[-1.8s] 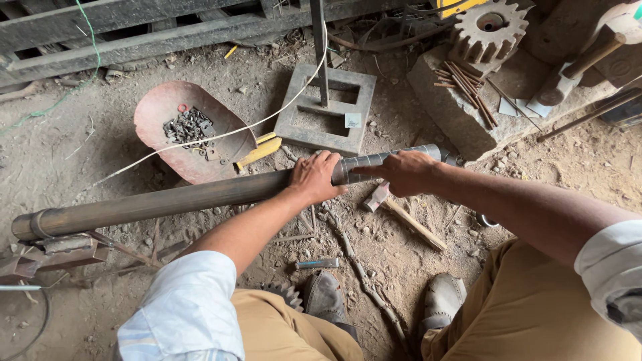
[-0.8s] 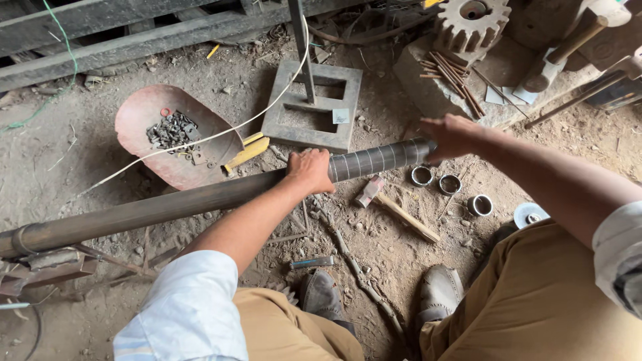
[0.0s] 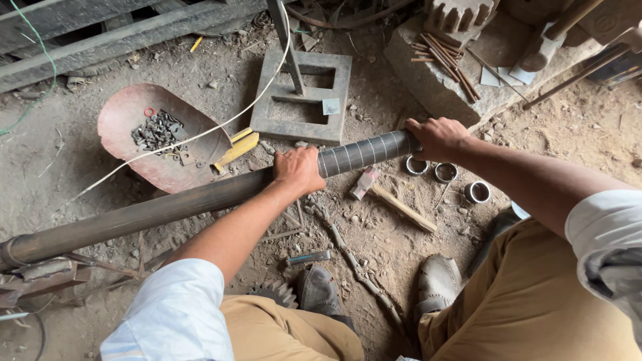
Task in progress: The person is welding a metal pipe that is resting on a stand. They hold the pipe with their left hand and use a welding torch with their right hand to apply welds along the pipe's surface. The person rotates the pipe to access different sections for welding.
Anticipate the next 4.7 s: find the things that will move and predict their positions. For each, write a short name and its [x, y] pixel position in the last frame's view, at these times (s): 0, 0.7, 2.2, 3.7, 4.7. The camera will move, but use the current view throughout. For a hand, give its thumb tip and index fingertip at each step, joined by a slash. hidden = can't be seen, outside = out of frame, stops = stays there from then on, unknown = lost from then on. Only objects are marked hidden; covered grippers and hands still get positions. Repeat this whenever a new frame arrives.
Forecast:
left hand: [312, 181]/[307, 162] [311, 179]/[308, 162] [305, 186]/[295, 168] [294, 179]/[292, 168] [308, 193]/[294, 149]

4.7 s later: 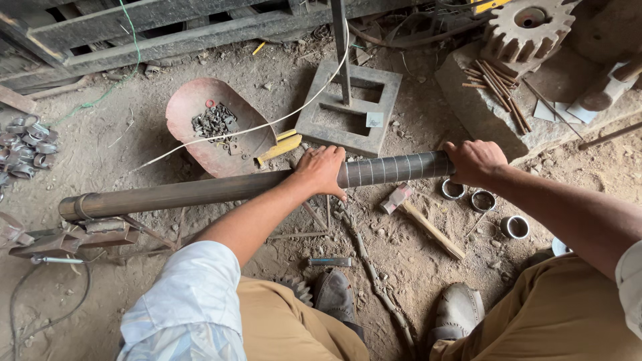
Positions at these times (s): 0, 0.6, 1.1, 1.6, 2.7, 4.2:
left hand: [343, 201]/[336, 156] [347, 193]/[348, 158] [347, 179]/[345, 157] [344, 194]/[343, 160] [348, 190]/[345, 168] [348, 188]/[345, 172]

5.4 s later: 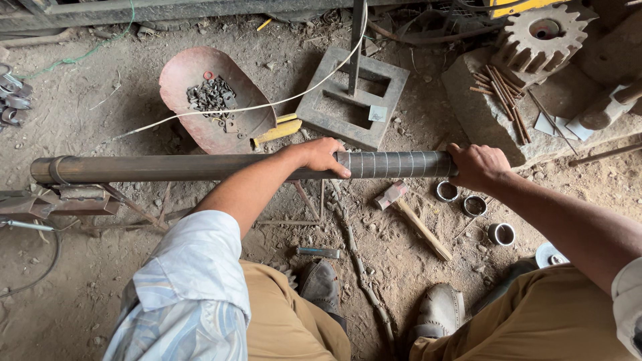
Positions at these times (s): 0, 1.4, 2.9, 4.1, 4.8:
left hand: [346, 177]/[343, 162] [340, 183]/[339, 146] [338, 180]/[335, 146] [330, 186]/[337, 146] [333, 183]/[335, 147]
right hand: [452, 179]/[451, 155] [430, 151]/[427, 146] [359, 144]/[365, 146] [364, 156]/[362, 146] [366, 157]/[358, 145]

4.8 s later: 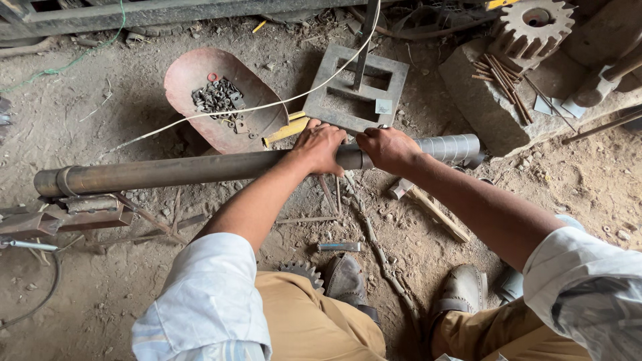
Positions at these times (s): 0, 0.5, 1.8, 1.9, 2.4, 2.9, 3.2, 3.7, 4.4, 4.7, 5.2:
left hand: [340, 179]/[339, 144] [341, 182]/[343, 138] [333, 162]/[336, 149] [336, 168]/[338, 157] [333, 165]/[338, 143] [343, 174]/[339, 144] [344, 177]/[340, 155] [353, 180]/[350, 140] [331, 179]/[328, 157] [326, 177]/[325, 160] [322, 178]/[324, 159]
right hand: [370, 151]/[362, 140] [367, 148]/[361, 137] [367, 147]/[364, 141] [367, 146]/[363, 141] [364, 144]/[362, 141] [363, 149]/[360, 146] [370, 185]/[374, 191] [395, 233]/[394, 231] [352, 172]/[348, 142] [355, 169]/[353, 154] [357, 182]/[359, 155]

